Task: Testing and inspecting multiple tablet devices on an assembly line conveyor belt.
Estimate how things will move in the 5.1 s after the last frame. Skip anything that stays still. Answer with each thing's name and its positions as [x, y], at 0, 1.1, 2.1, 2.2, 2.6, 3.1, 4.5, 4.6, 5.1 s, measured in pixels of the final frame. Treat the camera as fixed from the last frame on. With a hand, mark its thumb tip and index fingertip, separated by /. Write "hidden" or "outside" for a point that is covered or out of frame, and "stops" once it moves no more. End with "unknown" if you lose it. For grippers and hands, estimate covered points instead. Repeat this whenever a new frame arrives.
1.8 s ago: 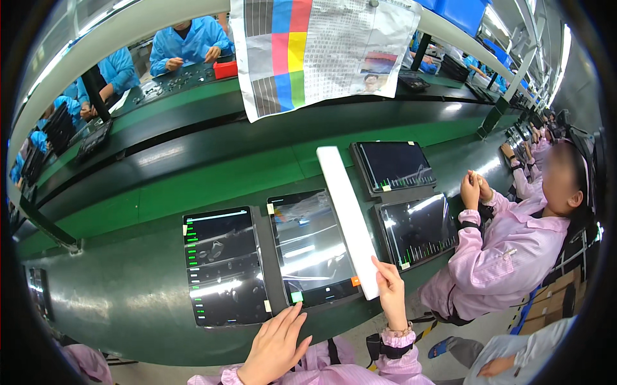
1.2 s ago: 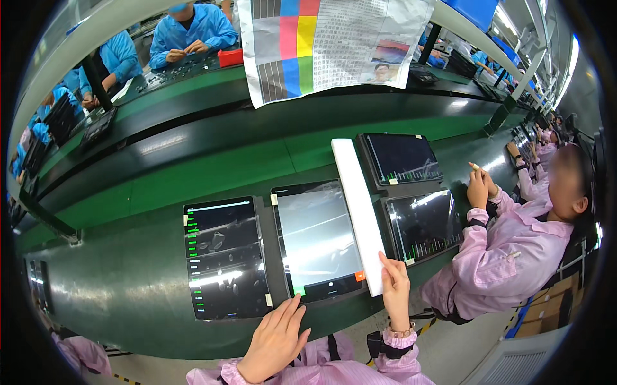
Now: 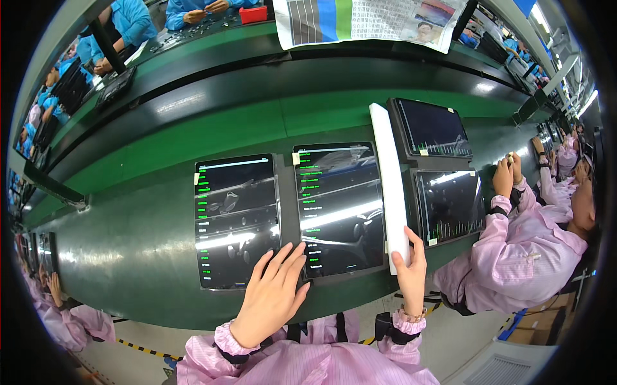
white foam strip: [390, 188] [336, 162] [256, 203] [256, 203] [256, 203] [256, 203] [256, 202] [257, 201] [227, 196]
black tablet: [237, 221] [237, 221] [106, 132] [69, 157] stops
black tablet: [339, 210] [339, 210] [159, 111] [93, 142] stops
dark foam tray: [288, 214] [288, 214] [133, 124] [82, 150] stops
black tablet: [449, 205] [449, 205] [449, 205] [449, 205] [430, 199] [415, 223] [355, 237] [350, 239] [312, 213]
black tablet: [433, 129] [433, 129] [433, 129] [433, 129] [423, 129] [406, 142] [418, 180] [416, 182] [395, 181]
dark foam tray: [441, 164] [441, 164] [441, 164] [441, 164] [427, 162] [412, 179] [392, 205] [389, 207] [358, 194]
left hand: [305, 289]/[302, 261] [265, 291]/[256, 275] [158, 168]/[146, 166] [157, 170]/[146, 166] [156, 184]/[144, 173] [198, 200]/[181, 177] [284, 264]/[282, 242] [286, 268]/[282, 245] [284, 281]/[277, 245]
right hand: [396, 253]/[407, 233] [350, 227]/[358, 201] [303, 258]/[308, 239] [360, 231]/[362, 219] [481, 165]/[475, 169] [461, 179]/[454, 182] [424, 258]/[421, 251] [420, 259]/[415, 253] [383, 259]/[377, 250]

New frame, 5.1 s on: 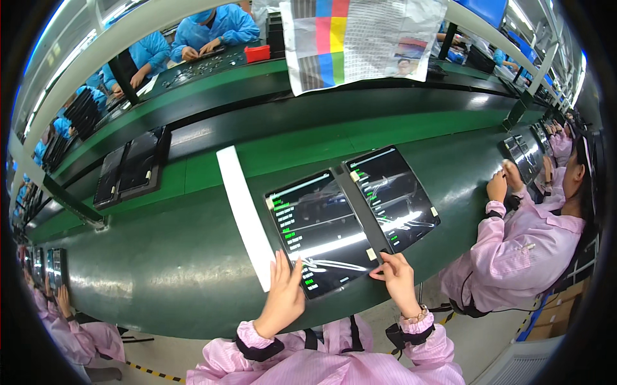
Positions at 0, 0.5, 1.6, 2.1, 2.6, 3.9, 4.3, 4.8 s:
white foam strip: [246, 218] [228, 215] [217, 229] stops
black tablet: [321, 232] [294, 231] [276, 245] [276, 245] [276, 245] [269, 249] [287, 259] [301, 265]
black tablet: [392, 197] [377, 213] [370, 229] stops
dark foam tray: [361, 212] [336, 221] [319, 234] stops
left hand: [299, 290]/[293, 257] [257, 287]/[243, 247] [230, 254]/[235, 222] [220, 274]/[219, 244] [231, 275]/[224, 255] [230, 270]/[244, 263] [233, 290]/[249, 278] [241, 294]/[261, 283]
right hand: [387, 266]/[382, 258] [353, 286]/[346, 270] [348, 285]/[348, 289] [362, 232]/[358, 209] [356, 254]/[350, 223] [306, 298]/[318, 264] [343, 258]/[366, 220] [344, 259]/[342, 237]

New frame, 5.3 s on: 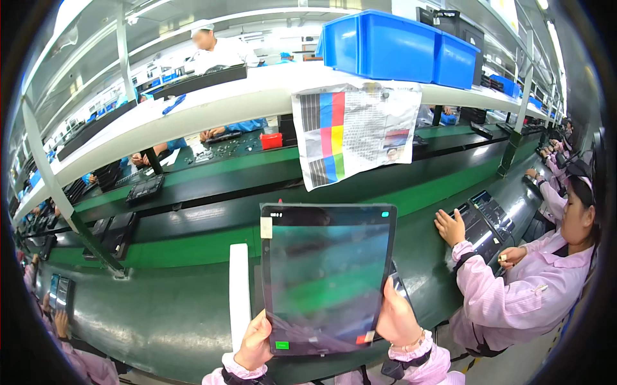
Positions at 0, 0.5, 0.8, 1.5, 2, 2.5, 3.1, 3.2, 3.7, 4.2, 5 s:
black tablet: [326, 279] [348, 195] [338, 188] [341, 189] [341, 204] [332, 264] [357, 241] [358, 240] [365, 238] [355, 241] [352, 240]
left hand: [263, 321]/[284, 308] [300, 259]/[307, 241] [313, 258]/[300, 255] [312, 254]/[300, 255] [316, 261]/[302, 253] [290, 266]/[289, 256] outside outside [289, 328]/[284, 309] [308, 322]/[298, 319] [306, 321]/[293, 318]
right hand: [394, 281]/[362, 278] [408, 194]/[384, 197] [395, 182]/[371, 183] unknown

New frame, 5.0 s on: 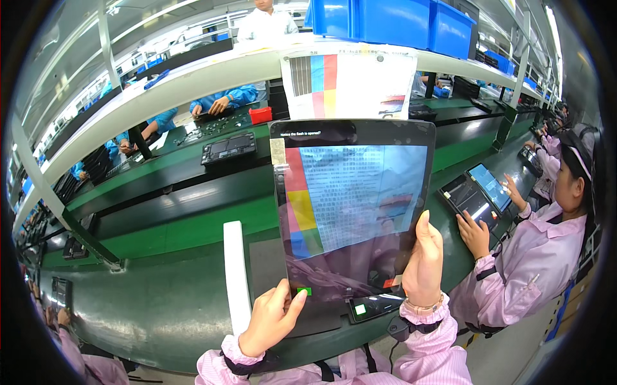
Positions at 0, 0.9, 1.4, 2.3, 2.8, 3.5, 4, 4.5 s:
white foam strip: [236, 284] [236, 284] [236, 284] [236, 284] [302, 246] [317, 253] stops
black tablet: [351, 211] [333, 237] [297, 286] [293, 282] [288, 282] stops
left hand: [306, 299]/[293, 297] [307, 299]/[297, 287] [253, 281]/[262, 284] [255, 350]/[242, 331] [322, 339]/[305, 314] [259, 326]/[249, 315] [265, 326]/[253, 315] [266, 326]/[255, 315]
right hand: [432, 218]/[403, 215] [400, 234]/[378, 227] [343, 272]/[327, 275] [322, 262]/[319, 256] [317, 301]/[333, 266] [335, 293]/[342, 264] stops

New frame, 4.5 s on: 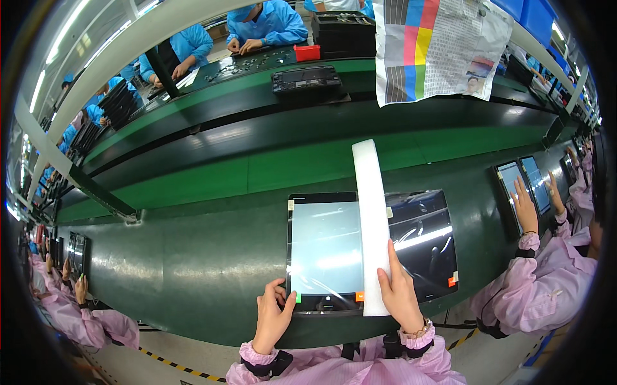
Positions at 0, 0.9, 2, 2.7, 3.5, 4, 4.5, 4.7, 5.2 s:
white foam strip: [374, 227] [382, 232] [254, 270] [278, 289] stops
black tablet: [421, 245] [421, 245] [421, 245] [421, 245] [432, 243] [410, 247] [400, 268] [392, 261] [427, 136]
left hand: [295, 299]/[284, 285] [293, 282]/[286, 272] [245, 297]/[234, 274] [404, 338]/[402, 298] [406, 326]/[400, 290] [348, 304]/[366, 285] [320, 303]/[343, 294] [318, 300]/[338, 286] [348, 251]/[357, 189]
right hand: [382, 275]/[396, 242] [391, 283]/[403, 253] [413, 289]/[404, 279] [460, 268]/[458, 257] [471, 249]/[462, 243] [468, 289]/[463, 265] [504, 234]/[509, 214] [484, 242]/[465, 228] [534, 177]/[498, 158]

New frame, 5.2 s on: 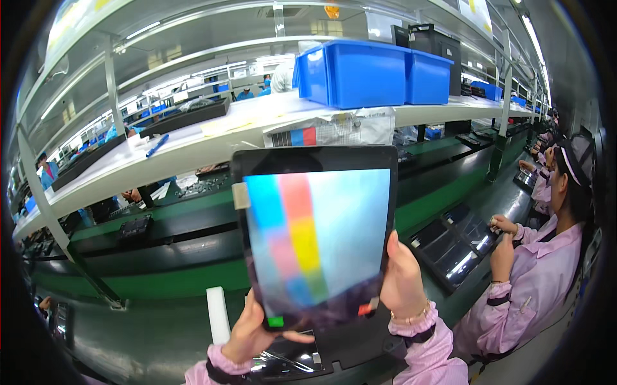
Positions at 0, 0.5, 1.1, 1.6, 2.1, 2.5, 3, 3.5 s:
black tablet: [316, 236] [322, 211] [318, 209] [332, 248] [335, 293] [335, 300] [328, 297] [327, 294]
left hand: [259, 307]/[270, 276] [291, 261]/[288, 234] [297, 268]/[286, 232] [307, 278]/[304, 259] [293, 296]/[299, 293] [303, 364]/[302, 353] [295, 364]/[295, 356] [287, 361]/[284, 350]
right hand: [397, 237]/[362, 236] [376, 201]/[354, 198] [372, 197]/[349, 197] [381, 234]/[363, 235] [387, 283]/[368, 283] [395, 296]/[378, 293] [395, 302]/[372, 292] [392, 300]/[370, 290]

